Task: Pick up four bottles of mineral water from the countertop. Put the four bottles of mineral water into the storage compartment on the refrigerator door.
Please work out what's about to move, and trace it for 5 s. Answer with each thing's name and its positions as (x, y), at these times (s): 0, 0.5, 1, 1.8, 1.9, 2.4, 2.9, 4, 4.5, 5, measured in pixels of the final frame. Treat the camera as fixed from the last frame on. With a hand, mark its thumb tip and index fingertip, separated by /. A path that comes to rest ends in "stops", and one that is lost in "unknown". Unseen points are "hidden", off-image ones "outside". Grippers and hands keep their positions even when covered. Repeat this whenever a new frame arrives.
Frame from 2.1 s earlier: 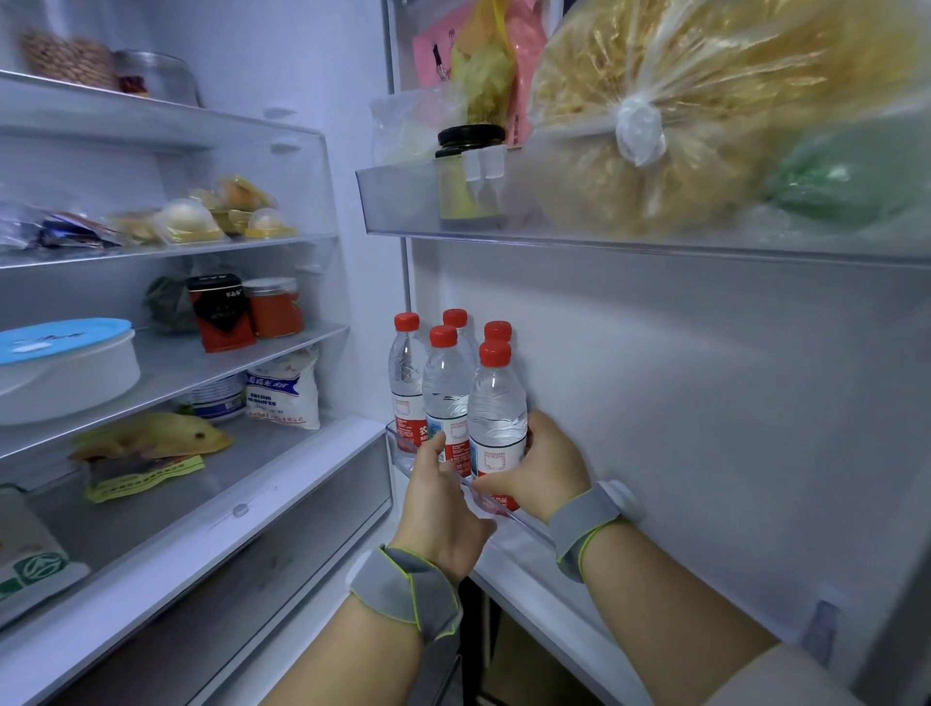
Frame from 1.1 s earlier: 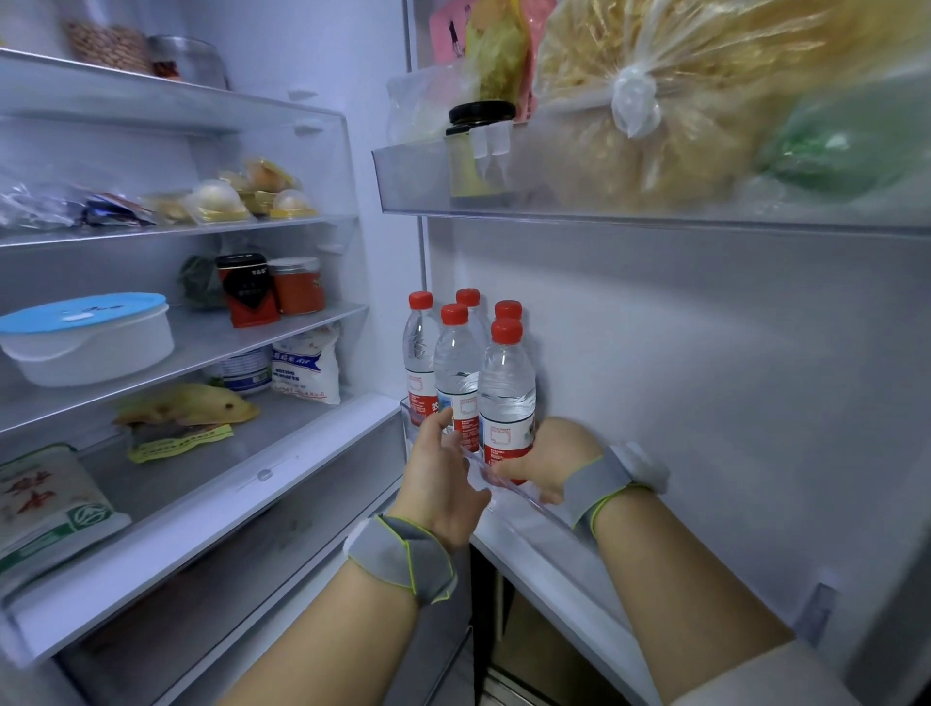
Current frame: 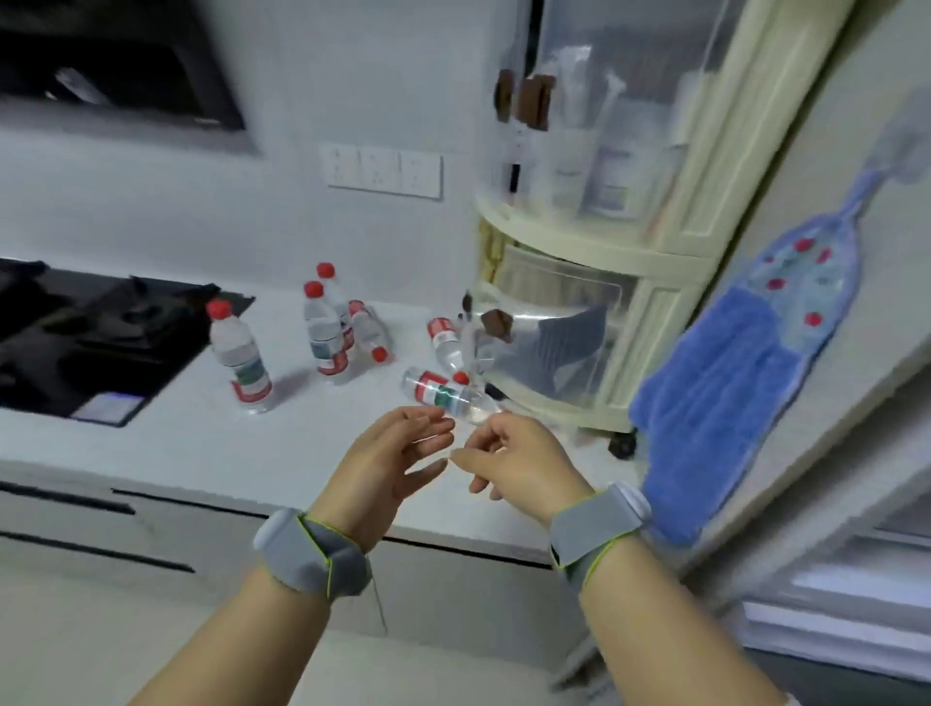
red-capped water bottle: (242, 360) (242, 360) (242, 360) (280, 325) (289, 322) (296, 322) (300, 327) (336, 335) (503, 468) outside
red-capped water bottle: (326, 336) (326, 336) (326, 336) (326, 336) (326, 336) (326, 336) (311, 366) (337, 385) (489, 550) outside
red-capped water bottle: (336, 301) (336, 301) (336, 301) (336, 301) (332, 299) (331, 301) (336, 326) (361, 357) (539, 522) outside
left hand: (423, 425)/(444, 416) (261, 394)/(270, 387) (233, 349)/(190, 342) (299, 329)/(281, 320) (305, 334)/(292, 316) (339, 346)/(284, 319) (324, 370)/(300, 341) (330, 347)/(360, 381) (507, 537)/(519, 546) outside
right hand: (455, 452)/(469, 459) (323, 383)/(336, 373) (317, 320)/(336, 299) (337, 307)/(338, 305) (337, 299)/(334, 293) (327, 284)/(328, 299) (316, 333)/(328, 318) (354, 348)/(373, 346) (528, 502)/(559, 499) outside

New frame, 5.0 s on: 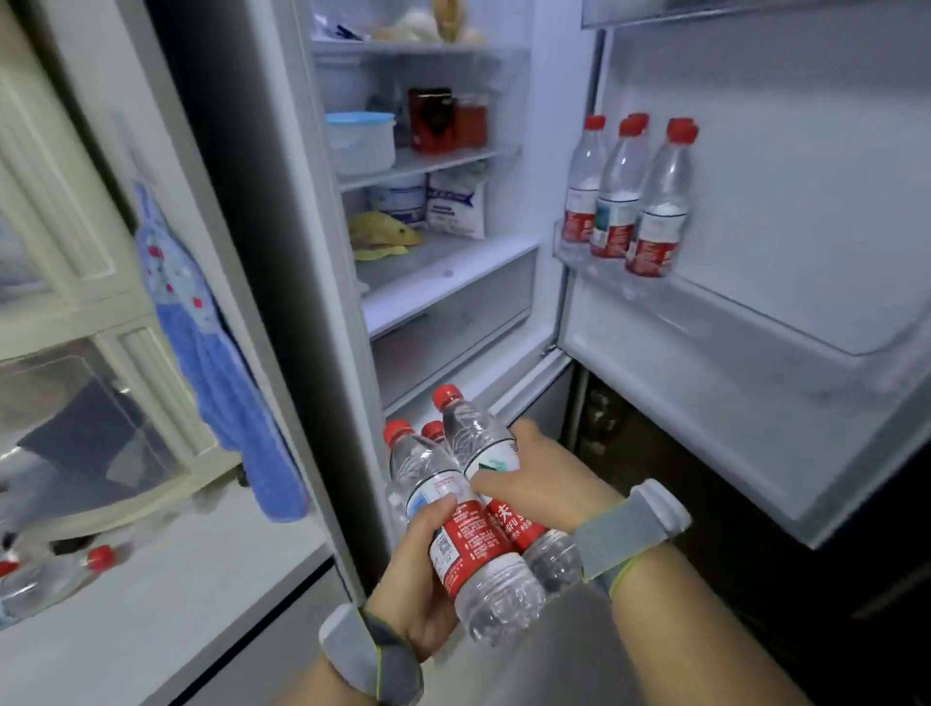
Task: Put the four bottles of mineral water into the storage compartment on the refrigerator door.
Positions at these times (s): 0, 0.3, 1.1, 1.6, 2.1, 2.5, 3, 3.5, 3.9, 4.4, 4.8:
red-capped water bottle: (438, 438) (530, 284) (626, 172) (649, 191) (679, 183) (665, 188) (664, 187) (665, 194) (681, 203) (732, 171) (747, 177)
red-capped water bottle: (458, 531) (548, 369) (635, 239) (658, 256) (681, 252) (664, 256) (660, 257) (654, 237) (660, 243) (666, 249) (666, 258)
red-capped water bottle: (498, 477) (586, 309) (755, 125) (750, 187) (745, 186) (733, 187) (731, 187) (810, 92) stops
left hand: (473, 500)/(490, 506) (554, 340)/(576, 351) (669, 197)/(649, 221) (677, 224)/(679, 233) (726, 215)/(693, 234) (703, 219)/(673, 240) (699, 222)/(670, 241) (686, 203)/(669, 218) (713, 221)/(683, 228) (722, 229)/(690, 230) (710, 240)/(686, 237)
right hand: (472, 473)/(500, 445) (564, 320)/(589, 304) (709, 167)/(755, 128) (692, 223)/(733, 207) (692, 260)/(706, 282) (690, 268)/(688, 281) (686, 275)/(685, 285) (656, 223)/(651, 237) (673, 237)/(659, 224) (688, 214)/(721, 173) (700, 212)/(742, 176)

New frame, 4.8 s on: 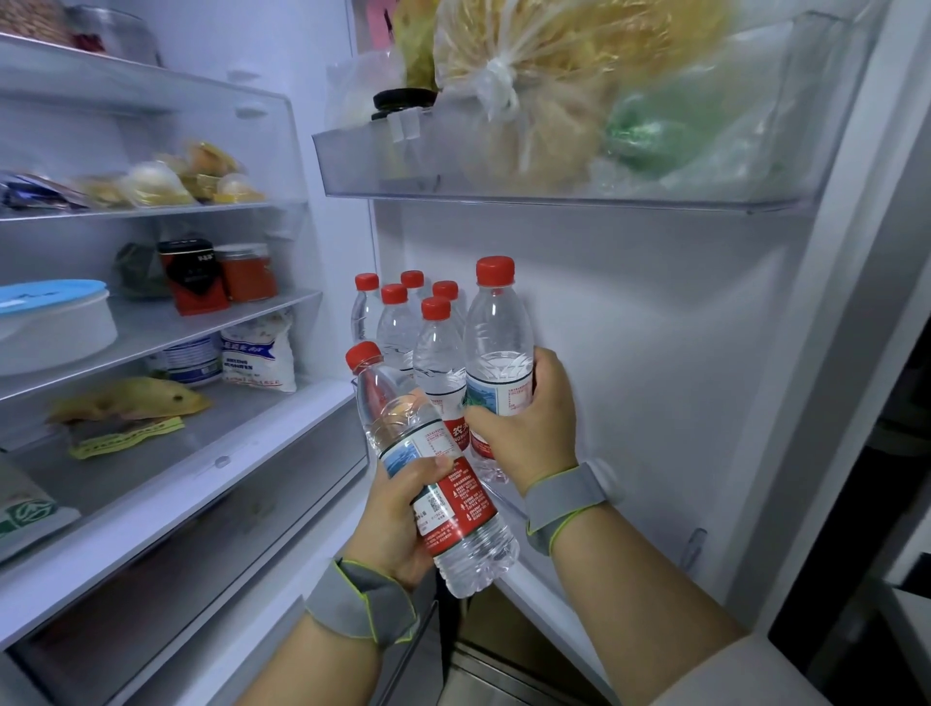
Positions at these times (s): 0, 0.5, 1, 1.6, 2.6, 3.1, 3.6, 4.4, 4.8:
red-capped water bottle: (499, 371) (479, 399) (489, 402) (487, 404) (482, 406) (486, 404) stops
red-capped water bottle: (432, 472) (437, 473) (440, 475) (422, 461) (549, 400) (547, 410) (551, 407) (548, 398) (551, 394)
left hand: (460, 468)/(459, 432) (465, 470)/(464, 439) (467, 475)/(461, 438) (454, 464)/(445, 425) (519, 467)/(454, 414) (515, 476)/(430, 427) (513, 479)/(433, 428) (508, 481)/(429, 428) (512, 471)/(442, 423)
right hand: (462, 409)/(501, 361) (453, 442)/(486, 403) (460, 464)/(474, 450) (488, 455)/(514, 453) (519, 435)/(560, 397) (517, 451)/(559, 425) (545, 483)/(545, 479) (536, 483)/(538, 481) (541, 463)/(538, 458)

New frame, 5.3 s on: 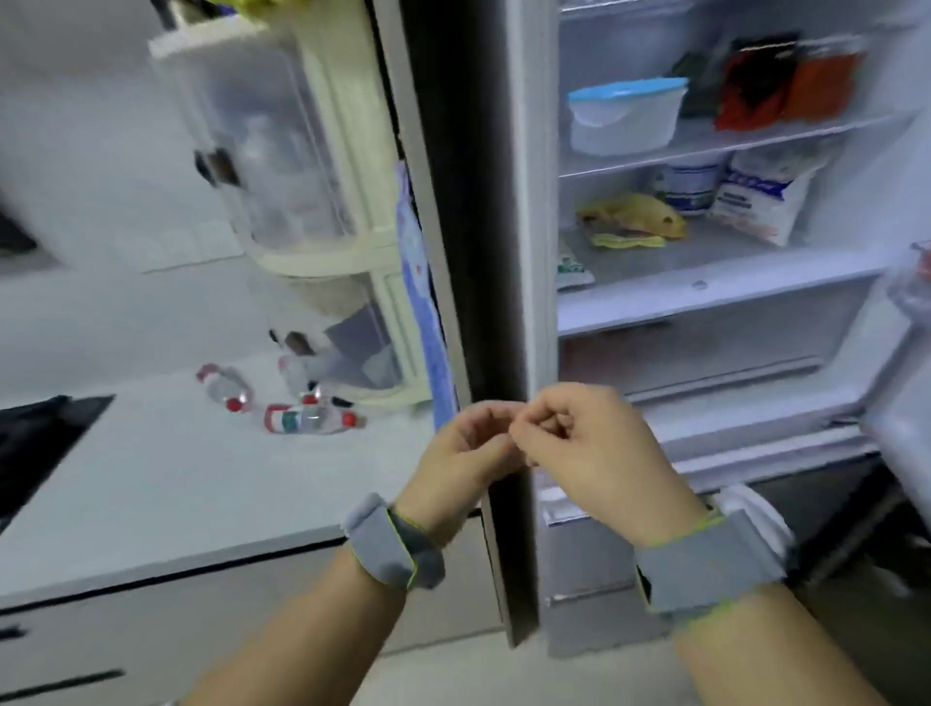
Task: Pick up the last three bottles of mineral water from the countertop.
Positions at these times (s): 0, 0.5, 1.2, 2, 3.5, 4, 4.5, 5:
red-capped water bottle: (224, 387) (224, 387) (224, 387) (208, 379) (186, 441) (194, 436) (184, 427) (185, 424)
red-capped water bottle: (298, 377) (298, 377) (298, 377) (288, 368) (232, 439) (219, 446) (202, 441) (197, 444)
red-capped water bottle: (305, 419) (305, 419) (305, 419) (305, 419) (309, 435) (268, 461) (259, 457) (224, 452)
left hand: (528, 446)/(534, 429) (150, 452)/(157, 433) (170, 431)/(173, 417) (207, 397)/(238, 369) (223, 454)/(203, 421) (215, 458)/(175, 409) (198, 442)/(179, 405) (181, 433)/(172, 409)
right hand: (518, 429)/(520, 441) (191, 445)/(192, 455) (226, 423)/(232, 417) (262, 386)/(284, 365) (266, 433)/(273, 411) (250, 457)/(251, 452) (226, 458)/(244, 452) (207, 435)/(208, 438)

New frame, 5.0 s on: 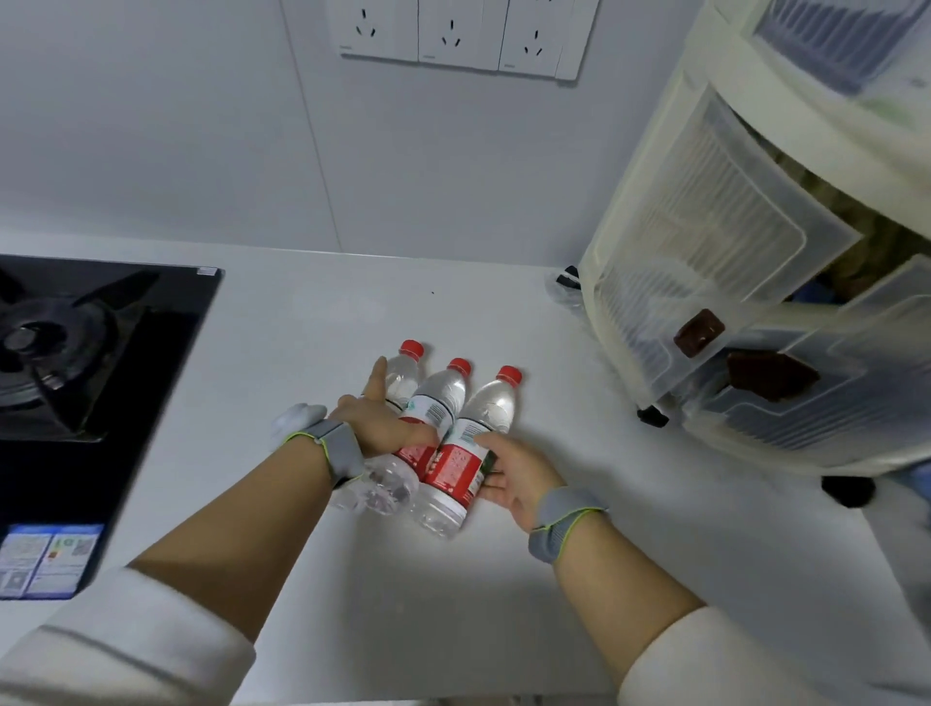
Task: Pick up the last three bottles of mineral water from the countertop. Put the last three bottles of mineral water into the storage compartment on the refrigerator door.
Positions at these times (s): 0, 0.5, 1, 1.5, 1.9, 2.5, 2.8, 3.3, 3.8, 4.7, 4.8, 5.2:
red-capped water bottle: (396, 384) (377, 503) (361, 342) hidden hidden hidden hidden hidden hidden hidden hidden hidden
red-capped water bottle: (423, 429) (415, 426) (396, 427) (657, 618) outside hidden hidden hidden hidden hidden hidden hidden
red-capped water bottle: (467, 453) (457, 437) (443, 434) outside outside hidden hidden hidden hidden hidden hidden hidden
left hand: (437, 436)/(378, 357) (435, 428)/(404, 383) (424, 433)/(408, 394) (693, 626)/(622, 528) outside unknown
right hand: (471, 441)/(468, 445) (438, 394)/(453, 407) (406, 428)/(440, 380) (670, 601)/(678, 516) outside unknown

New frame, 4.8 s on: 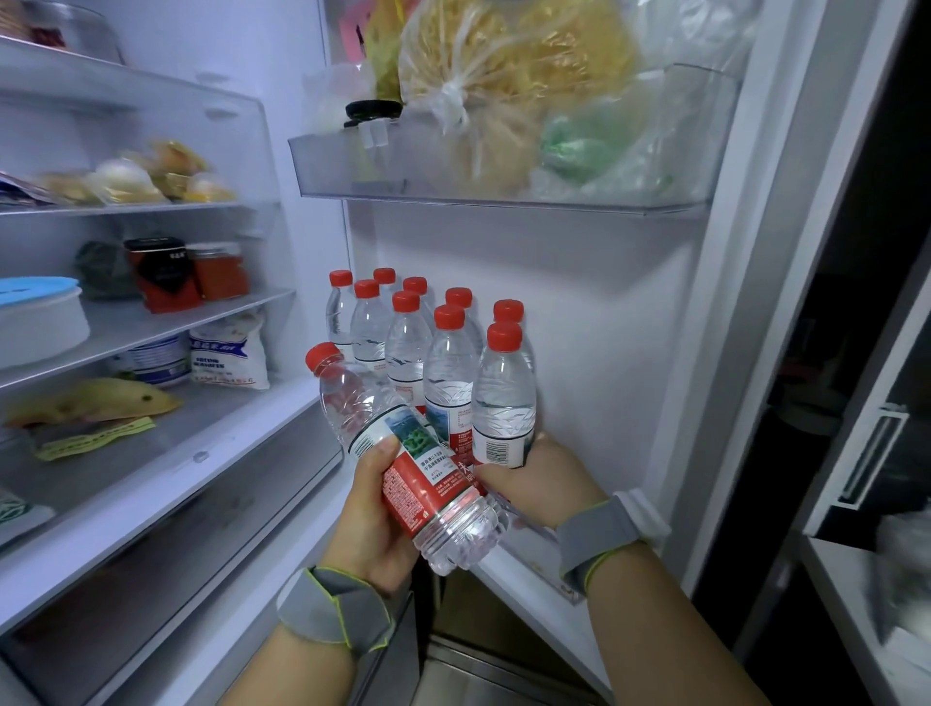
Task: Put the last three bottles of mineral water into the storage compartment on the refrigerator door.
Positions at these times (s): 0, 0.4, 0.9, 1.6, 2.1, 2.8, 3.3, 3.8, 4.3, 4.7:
red-capped water bottle: (495, 511) (487, 510) (413, 402) (524, 356) (590, 398) (569, 426) (570, 420) (571, 415) (567, 403) (571, 405)
red-capped water bottle: (406, 457) (393, 461) (370, 432) (409, 436) (481, 463) (502, 489) (507, 491) (512, 493) (526, 500) (530, 497)
red-capped water bottle: (503, 412) (510, 377) stops
left hand: (410, 428)/(432, 419) (397, 436)/(437, 419) (354, 405)/(422, 389) (415, 413)/(457, 393) (506, 440)/(532, 425) (522, 478)/(528, 454) unknown
right hand: (472, 470)/(493, 453) (488, 430)/(509, 443) (419, 418)/(440, 448) (491, 443)/(532, 383) (535, 424)/(583, 393) (523, 431)/(551, 441) unknown

